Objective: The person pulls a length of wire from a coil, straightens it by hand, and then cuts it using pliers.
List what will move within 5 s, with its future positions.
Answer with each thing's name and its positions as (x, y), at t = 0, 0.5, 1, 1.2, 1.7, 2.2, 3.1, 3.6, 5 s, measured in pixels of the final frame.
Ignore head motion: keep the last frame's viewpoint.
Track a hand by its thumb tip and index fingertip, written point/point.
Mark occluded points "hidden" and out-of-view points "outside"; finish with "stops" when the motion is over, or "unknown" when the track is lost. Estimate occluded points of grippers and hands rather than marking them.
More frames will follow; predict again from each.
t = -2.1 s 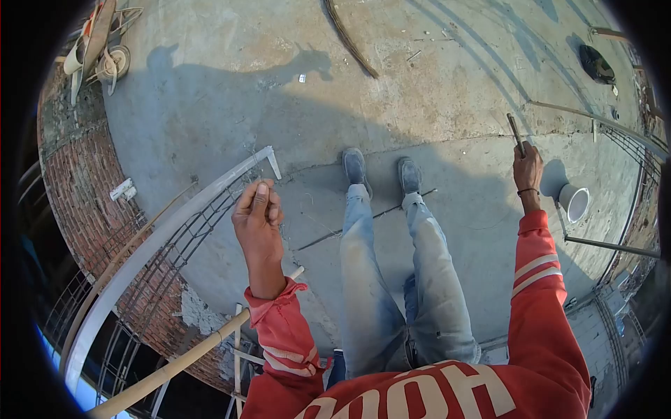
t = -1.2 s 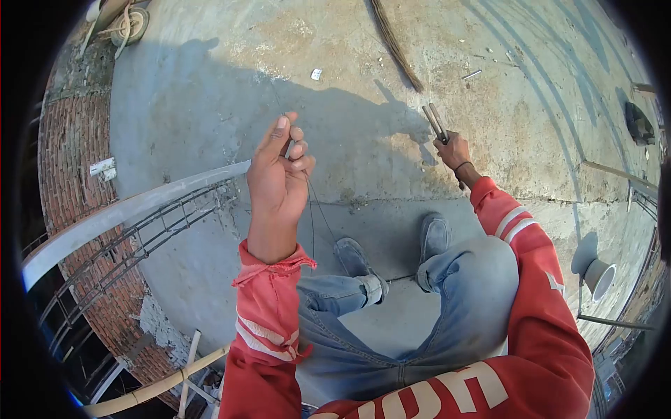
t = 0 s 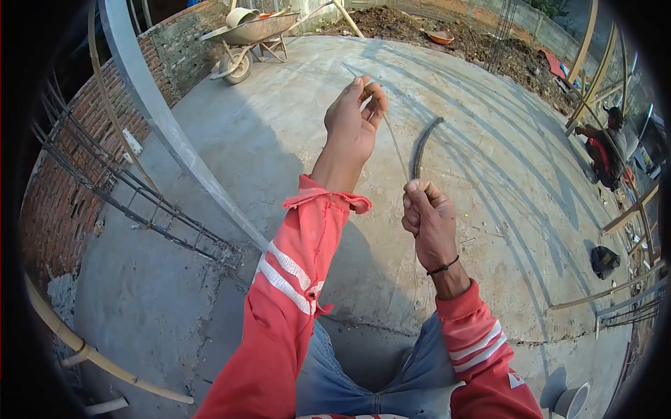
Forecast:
thin tie wire: (397, 149) (442, 159) (437, 152) (444, 154) (451, 154) (450, 153) (469, 150) (443, 160) (417, 120)
left hand: (357, 78)/(367, 77) (439, 123)/(436, 126) (428, 118)/(422, 115) (433, 118)/(437, 116) (437, 118)/(427, 114) (444, 113)/(448, 114) (458, 116)/(458, 121) (443, 124)/(440, 129) (407, 68)/(409, 71)
right hand: (414, 181)/(409, 189) (449, 167)/(446, 175) (443, 169)/(439, 173) (449, 168)/(446, 175) (461, 166)/(457, 173) (458, 168)/(456, 178) (480, 164)/(472, 168) (452, 175)/(447, 183) (431, 133)/(431, 147)

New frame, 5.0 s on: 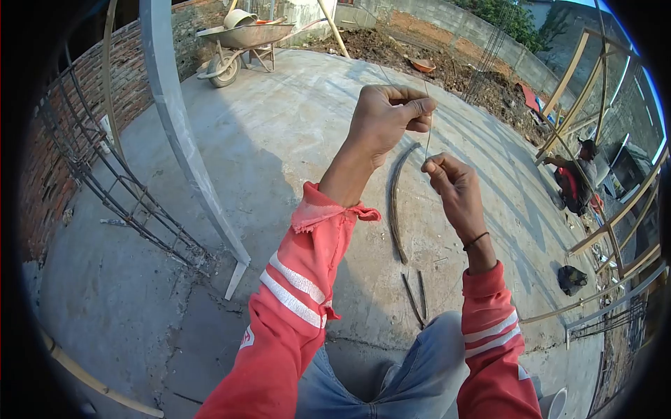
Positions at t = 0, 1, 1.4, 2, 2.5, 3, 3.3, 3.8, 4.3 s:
thin tie wire: (429, 141) (407, 139) (391, 147) (414, 94) (408, 91) (397, 107) (404, 116) (402, 143) (400, 153)
left hand: (431, 96)/(429, 99) (397, 91)/(398, 94) (389, 82)/(390, 85) (360, 53)/(368, 58) (346, 43)/(353, 47) (277, 60)/(280, 62) (358, 75)/(359, 79) (397, 111)/(393, 113) (418, 110)/(411, 111)
right hand: (438, 155)/(435, 167) (420, 172)/(411, 187) (393, 182)/(390, 190) (479, 138)/(468, 133) (474, 128)/(460, 137) (516, 161)/(508, 165) (481, 194)/(480, 179) (409, 152)/(409, 158) (412, 163)/(406, 173)

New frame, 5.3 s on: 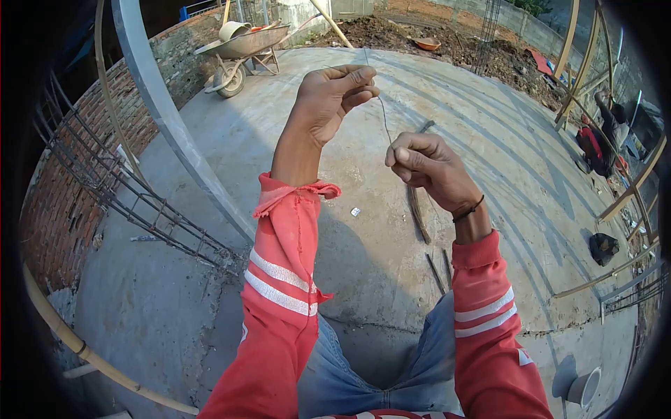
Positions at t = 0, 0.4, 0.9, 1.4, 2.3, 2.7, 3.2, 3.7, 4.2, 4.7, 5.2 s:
thin tie wire: (385, 120) (382, 124) (381, 126) (379, 122) (386, 109) (375, 98) (464, 130) (465, 143) (476, 156) (445, 142) (409, 147)
left hand: (368, 67)/(372, 70) (378, 69)/(377, 71) (372, 65)/(372, 69) (363, 57)/(363, 60) (361, 57)/(360, 60) (329, 49)/(326, 45) (371, 60)/(410, 82) (459, 144)/(464, 163) (467, 163)/(464, 189) (425, 142)/(416, 153) (399, 140)/(397, 148)
right hand: (399, 147)/(396, 165) (380, 168)/(382, 182) (386, 162)/(387, 174) (382, 173)/(385, 185) (410, 138)/(407, 144) (431, 131)/(420, 146) (488, 89)/(476, 87) (511, 76)/(495, 62) (541, 101)/(529, 88) (515, 137)/(512, 139) (475, 171)/(486, 164)

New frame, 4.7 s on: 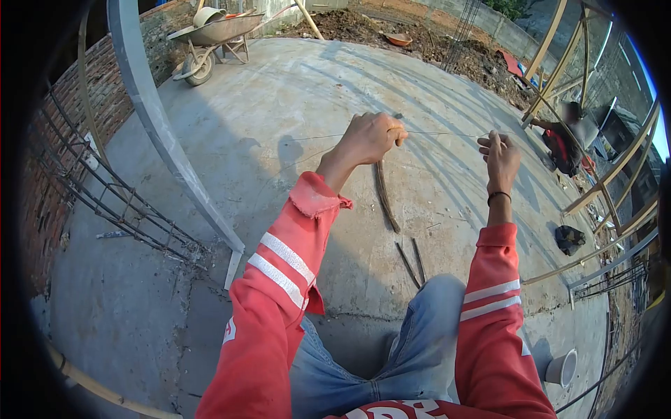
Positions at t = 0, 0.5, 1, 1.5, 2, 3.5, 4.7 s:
thin tie wire: (425, 132) (389, 135) (376, 121) (372, 138) (379, 130) (365, 114) (388, 114)
left hand: (406, 131)/(396, 142) (379, 128)/(377, 136) (356, 87)/(329, 92) (355, 99)/(355, 99) (370, 92)/(377, 96) (317, 60)/(323, 61) (366, 70)/(374, 73)
right hand: (492, 130)/(488, 133) (454, 160)/(465, 153) (403, 147)/(397, 158) (384, 163)/(376, 170) (398, 156)/(386, 163) (413, 147)/(397, 154) (430, 142)/(420, 152)

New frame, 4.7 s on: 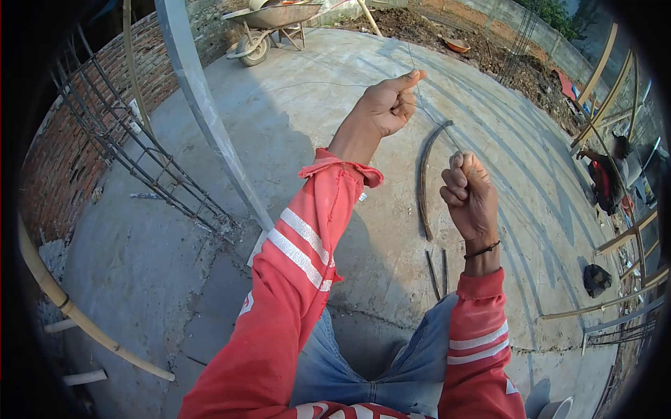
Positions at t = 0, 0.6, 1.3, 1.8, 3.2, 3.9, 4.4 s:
thin tie wire: (432, 116) (425, 119) (412, 120) (416, 113) (376, 228) (374, 229) (377, 223)
left hand: (414, 69)/(423, 73) (405, 71)/(412, 75) (388, 66)/(396, 70) (382, 67)/(388, 69) (371, 189)/(373, 189) (375, 187)/(375, 187) (369, 179)/(369, 177)
right hand: (471, 152)/(460, 160) (462, 156)/(452, 167) (454, 157)/(445, 164) (470, 149)/(456, 154) (406, 277)/(402, 282) (404, 283)/(402, 289) (406, 282)/(402, 283)

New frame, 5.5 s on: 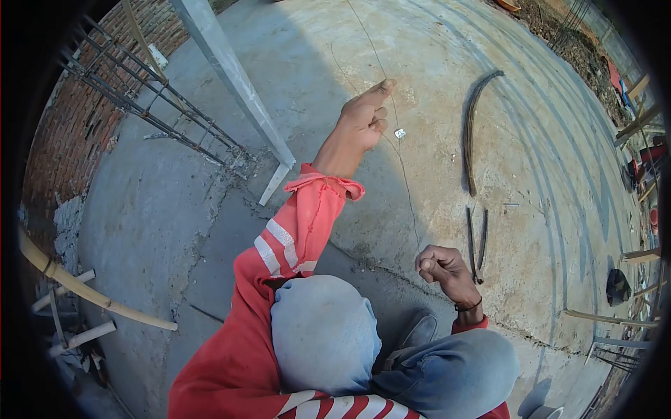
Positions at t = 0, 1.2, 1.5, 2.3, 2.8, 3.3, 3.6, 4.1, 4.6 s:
thin tie wire: (401, 157) (409, 161) (421, 156) (420, 158) (418, 166) (423, 157) (425, 156) (424, 159) (427, 163)
left hand: (388, 80)/(393, 81) (408, 86)/(404, 86) (394, 83)/(398, 84) (414, 84)/(420, 87) (417, 88)/(423, 90) (410, 86)/(411, 86) (411, 90)/(413, 90) (422, 92)/(425, 92) (417, 95)/(423, 97)
right hand: (422, 257)/(422, 270) (444, 235)/(437, 237) (463, 235)/(456, 237) (456, 247)/(448, 258) (419, 261)/(418, 271) (451, 235)/(448, 232) (459, 219)/(459, 216) (454, 231)/(448, 233) (470, 252)/(459, 264)

